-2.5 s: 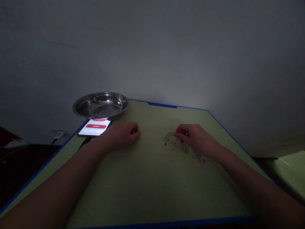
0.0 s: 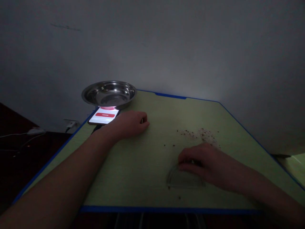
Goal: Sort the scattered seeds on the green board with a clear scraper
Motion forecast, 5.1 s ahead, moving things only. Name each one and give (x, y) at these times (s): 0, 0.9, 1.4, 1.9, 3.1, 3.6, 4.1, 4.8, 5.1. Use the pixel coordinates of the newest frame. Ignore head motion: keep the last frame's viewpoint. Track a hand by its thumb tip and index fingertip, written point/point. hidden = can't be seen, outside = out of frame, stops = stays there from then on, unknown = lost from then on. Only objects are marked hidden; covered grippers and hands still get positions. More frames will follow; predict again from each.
clear plastic protractor scraper: (185, 176) (185, 144) (187, 182) (181, 189) (180, 178) (209, 165) (231, 129) (222, 138) (207, 145)
pile of mixed dark and pale seeds: (203, 137) (203, 137) (203, 137) (203, 137) (203, 137) (203, 137) (203, 137) (203, 137) (203, 143)
left hand: (148, 124)/(144, 126) (134, 151)/(130, 152) unknown
right hand: (179, 167)/(180, 170) (182, 136)/(182, 139) (181, 171)/(181, 175) (175, 174)/(176, 177) (173, 168)/(173, 171) (210, 155)/(213, 164) (233, 126)/(229, 128) (221, 134)/(224, 137) (211, 140)/(214, 143)

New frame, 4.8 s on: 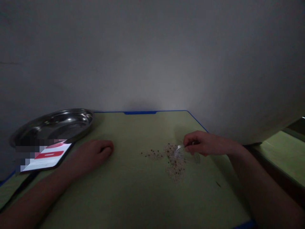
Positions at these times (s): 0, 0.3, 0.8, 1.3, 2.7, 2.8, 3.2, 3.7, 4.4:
clear plastic protractor scraper: (187, 154) (173, 167) (182, 164) (180, 178) (162, 182) (158, 196) (173, 174) (163, 175) (159, 176)
pile of mixed dark and pale seeds: (172, 159) (169, 166) (168, 167) (168, 165) (159, 162) stops
right hand: (185, 150)/(190, 152) (176, 161)/(179, 162) (183, 163)/(187, 164) (180, 173)/(186, 175) (161, 180)/(169, 186) (161, 188)/(167, 193) (173, 168)/(181, 172) (157, 172)/(166, 178) (158, 168)/(163, 174)

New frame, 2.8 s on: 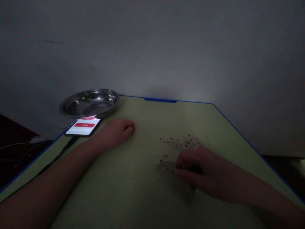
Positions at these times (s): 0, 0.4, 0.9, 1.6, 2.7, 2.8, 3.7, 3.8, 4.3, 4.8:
clear plastic protractor scraper: (176, 179) (192, 163) (182, 162) (177, 161) (171, 150) (169, 149) (176, 166) (175, 164) (173, 174) (164, 193)
right hand: (179, 172)/(186, 179) (192, 157)/(201, 163) (177, 158)/(185, 165) (177, 154)/(181, 161) (169, 144)/(172, 149) (168, 142)/(170, 147) (174, 160)/(182, 168) (173, 157)/(181, 165) (169, 165)/(179, 174) (165, 184)/(171, 193)

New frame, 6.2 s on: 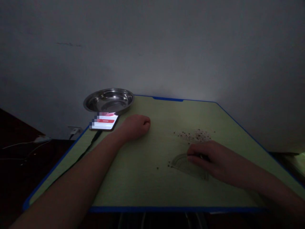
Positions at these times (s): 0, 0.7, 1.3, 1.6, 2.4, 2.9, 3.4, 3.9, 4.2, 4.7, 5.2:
clear plastic protractor scraper: (190, 166) (190, 161) (191, 170) (185, 174) (180, 162) (187, 155) (189, 168) (195, 191) (190, 192) (183, 169) (180, 188)
right hand: (189, 159)/(195, 167) (188, 154)/(195, 162) (188, 164)/(193, 172) (183, 167)/(190, 176) (179, 155)/(184, 164) (186, 147)/(189, 155) (183, 161)/(192, 169) (190, 180)/(192, 188) (185, 182)/(190, 191) (180, 160)/(186, 168) (176, 180)/(181, 187)

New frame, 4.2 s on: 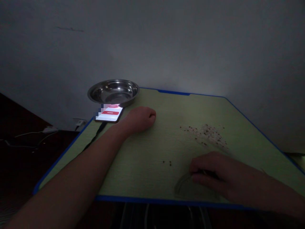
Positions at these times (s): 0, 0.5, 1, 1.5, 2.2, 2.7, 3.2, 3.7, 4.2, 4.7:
clear plastic protractor scraper: (196, 186) (190, 164) (187, 183) (188, 157) (198, 188) (181, 162) (195, 183) (181, 183) (167, 179) (163, 192)
right hand: (192, 177)/(196, 186) (187, 155)/(192, 163) (183, 174)/(187, 181) (186, 151)/(191, 159) (191, 178)/(197, 184) (178, 155)/(183, 161) (188, 175)/(195, 183) (176, 173)/(178, 178) (165, 172)/(169, 178) (155, 186)/(157, 188)

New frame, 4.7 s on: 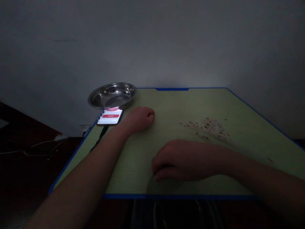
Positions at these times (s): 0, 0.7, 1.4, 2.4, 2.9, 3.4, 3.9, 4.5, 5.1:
clear plastic protractor scraper: (165, 186) (253, 123) (205, 119) (223, 148) (225, 168) (227, 154) (215, 142) (178, 153) (184, 152)
pile of mixed dark and pale seeds: (211, 128) (211, 128) (206, 126) (201, 141) (200, 143) (197, 142) (195, 139) (204, 129) (204, 129)
right hand: (157, 181)/(160, 183) (258, 118)/(258, 125) (208, 115)/(208, 119) (220, 141)/(223, 149) (220, 159)/(218, 165) (226, 146)/(222, 152) (214, 135)/(214, 142) (176, 147)/(178, 150) (184, 147)/(185, 150)

